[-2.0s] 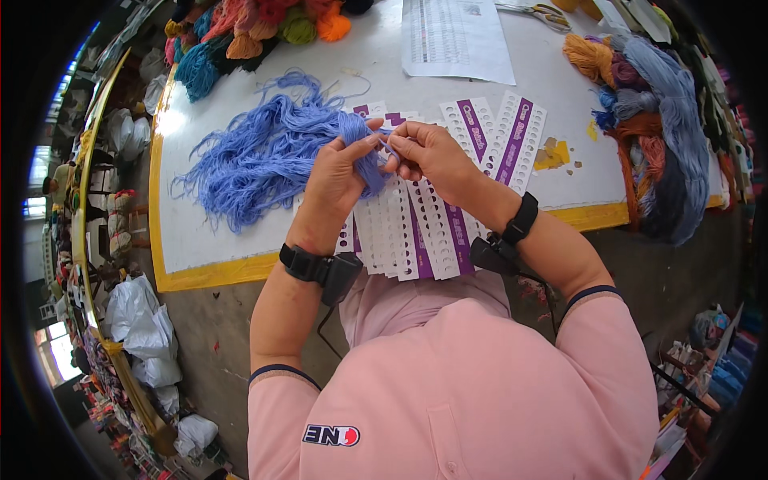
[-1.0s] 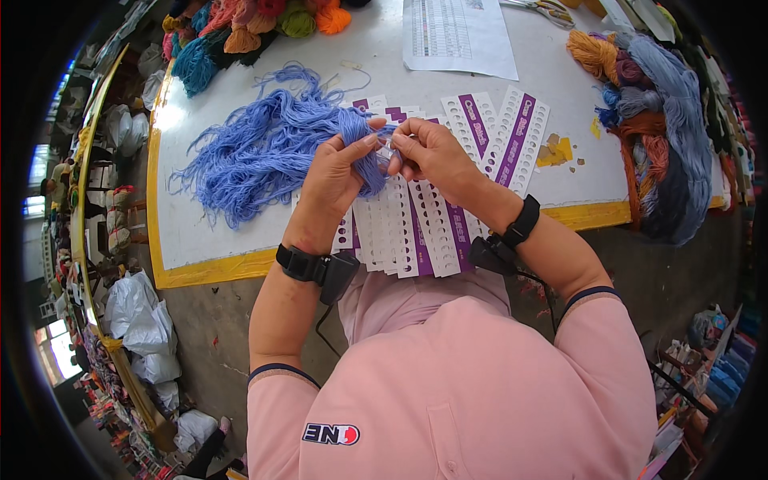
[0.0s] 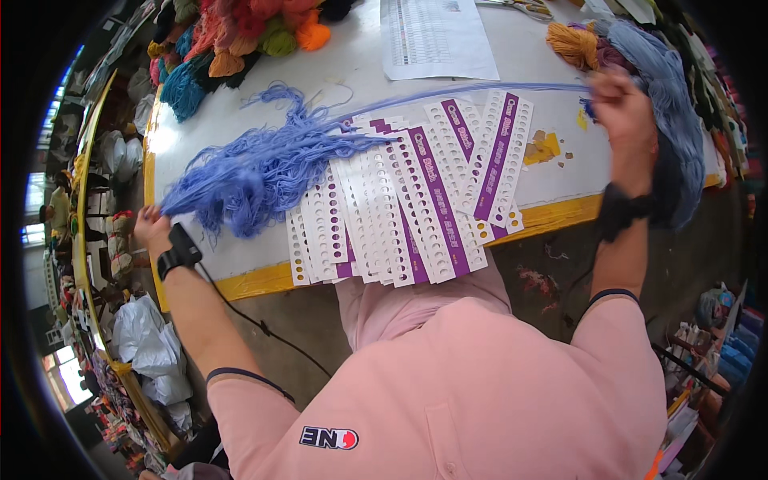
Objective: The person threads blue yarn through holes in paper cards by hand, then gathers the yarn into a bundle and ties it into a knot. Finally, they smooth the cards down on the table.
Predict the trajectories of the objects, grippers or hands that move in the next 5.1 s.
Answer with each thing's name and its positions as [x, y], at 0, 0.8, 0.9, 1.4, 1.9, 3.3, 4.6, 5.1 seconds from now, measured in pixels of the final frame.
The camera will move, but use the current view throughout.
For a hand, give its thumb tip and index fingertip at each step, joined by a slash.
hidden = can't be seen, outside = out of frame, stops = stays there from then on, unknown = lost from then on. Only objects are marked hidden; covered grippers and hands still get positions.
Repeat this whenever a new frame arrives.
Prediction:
blue yarn hank: [166, 206] [380, 140] [379, 127] [373, 143] [382, 129] [335, 151] [354, 154] [350, 151]
white and purple punched card: [463, 144] [445, 180] [438, 197] [444, 187] [447, 204] [450, 205] [444, 217] [444, 217]
blue yarn strand: [480, 86] [525, 147] [518, 151] [529, 142] [529, 143] [411, 140] hidden hidden
left hand: [151, 202]/[155, 200] [404, 124]/[410, 131] [416, 135]/[416, 140] [391, 128]/[399, 133] [413, 143]/[410, 144] [334, 118]/[338, 120] [358, 137]/[377, 129] [366, 151]/[376, 130]
right hand: [603, 75]/[610, 80] [427, 161]/[427, 169] [421, 170]/[422, 179] [432, 135]/[434, 136] [422, 137]/[426, 140] [426, 144]/[431, 151] [387, 143]/[384, 151] [392, 137]/[387, 147]

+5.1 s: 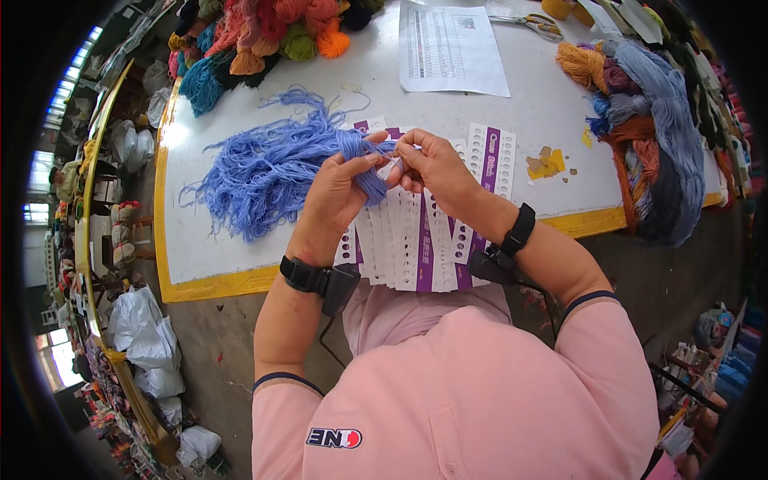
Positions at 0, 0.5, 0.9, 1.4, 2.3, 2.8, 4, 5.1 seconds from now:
blue yarn hank: [359, 158] [366, 163] [372, 167] [360, 158] [262, 170] [280, 152] [403, 143] [394, 149]
white and purple punched card: [487, 182] [487, 182] [487, 182] [487, 182] [487, 182] [487, 182] [470, 221] [469, 221]
blue yarn strand: hidden hidden [398, 145] [391, 155] [435, 112] [599, 155] [538, 157] [534, 158]
left hand: [376, 158]/[385, 138] [365, 145]/[389, 139] [374, 150]/[390, 137] [376, 156]/[375, 132] [222, 147]/[239, 135] [267, 121]/[277, 118] [428, 153]/[430, 158] [415, 147]/[419, 154]
right hand: [401, 146]/[396, 156] [390, 154]/[386, 160] [389, 171]/[389, 176] [394, 159]/[394, 165] [526, 95]/[513, 102] [547, 119]/[539, 126] [436, 154]/[439, 151] [435, 165]/[440, 162]

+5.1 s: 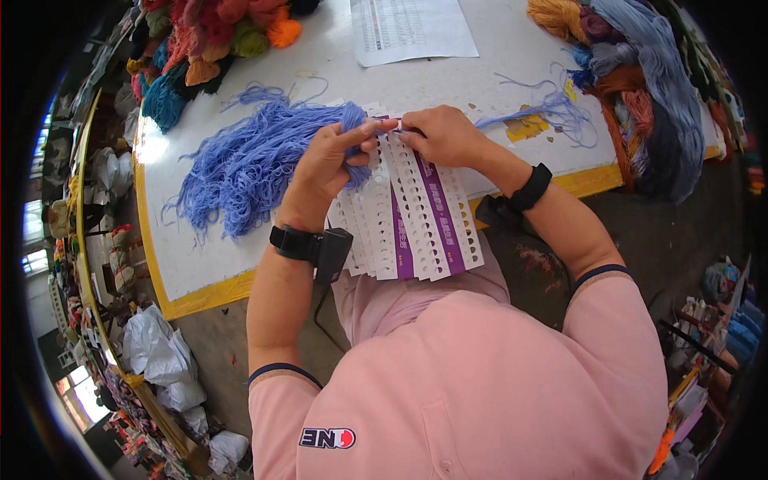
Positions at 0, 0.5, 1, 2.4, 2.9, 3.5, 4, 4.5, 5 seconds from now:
blue yarn hank: [353, 130] [245, 144] [141, 231] hidden [172, 430] [122, 370] [126, 362] [117, 339] [128, 366]
loose pile of blue yarn: [246, 164] [246, 164] [246, 164] [280, 145] [256, 148] [216, 161] stops
white and purple punched card: [437, 198] [448, 198] [456, 179] hidden hidden hidden hidden hidden hidden
blue yarn strand: [510, 118] [352, 127] [346, 121] hidden hidden hidden hidden hidden hidden
left hand: [375, 124]/[381, 130] [217, 127]/[220, 125] [108, 198]/[113, 189] unknown
right hand: [403, 138]/[409, 134] [411, 128]/[422, 136] [435, 135]/[428, 111] [270, 75]/[275, 71] [200, 53]/[194, 59] [178, 321]/[167, 309] [152, 350]/[165, 334] [139, 308]/[135, 285] [139, 313]/[142, 301]

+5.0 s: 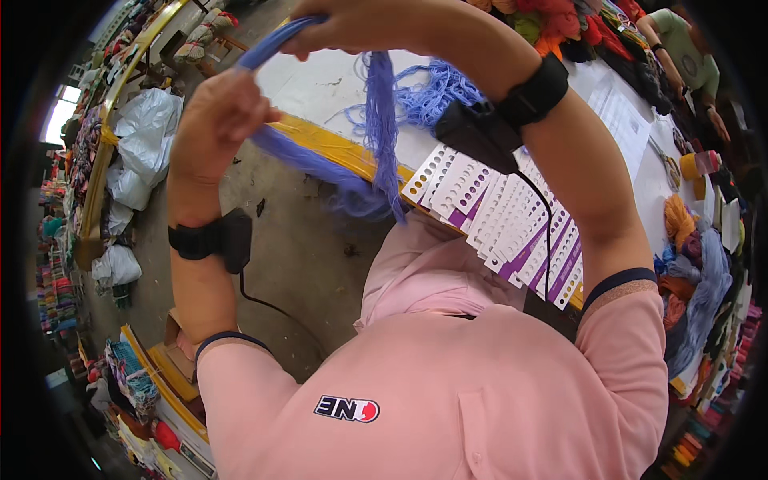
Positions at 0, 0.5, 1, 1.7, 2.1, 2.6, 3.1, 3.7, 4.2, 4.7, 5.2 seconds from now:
blue yarn hank: [270, 50] [298, 81] [259, 54] outside outside [407, 9] stops
loose pile of blue yarn: [432, 96] [432, 96] [432, 96] [432, 96] [432, 96] [432, 96] [517, 62] [552, 80] stops
stack of punched paper cards: [494, 222] [494, 222] [494, 222] [494, 222] [494, 222] [494, 222] [512, 200] [507, 212] [519, 210] stops
left hand: [238, 89]/[270, 72] [286, 83]/[290, 76] [177, 30]/[184, 24] outside [402, 11]/outside [448, 79]/[457, 52] [479, 1]/outside [494, 212]/[506, 163] stops
right hand: [309, 50]/[314, 49] [298, 95]/[300, 81] [367, 99]/[357, 83] [540, 119]/[533, 98] [564, 144]/[559, 130] [514, 185]/[512, 153] [484, 214]/[474, 179] [521, 195]/[526, 166] [535, 210]/[540, 176] [529, 214]/[533, 179] [530, 210]/[540, 174]

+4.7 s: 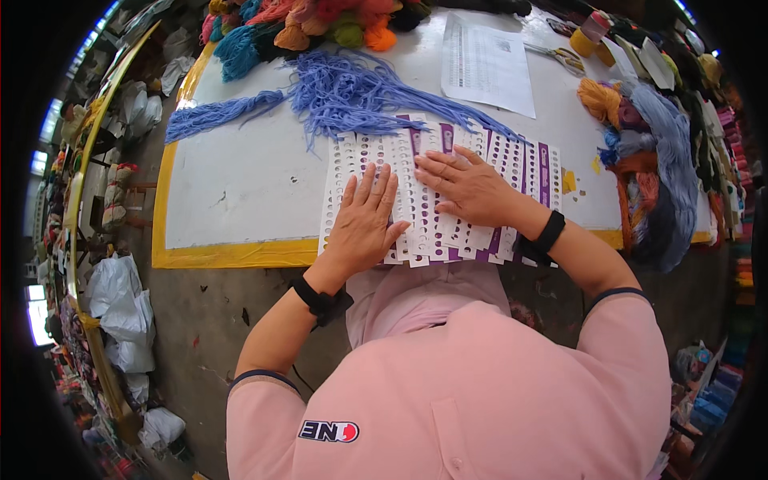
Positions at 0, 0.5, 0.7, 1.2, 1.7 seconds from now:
left hand: [404, 224]/[392, 178] [403, 223]/[388, 179] [385, 206]/[373, 175] [328, 171]/[331, 175] [313, 174]/[310, 177]
right hand: [437, 206]/[420, 173] [435, 202]/[423, 164] [390, 195]/[376, 159] [381, 204]/[367, 167] [369, 209]/[362, 169]

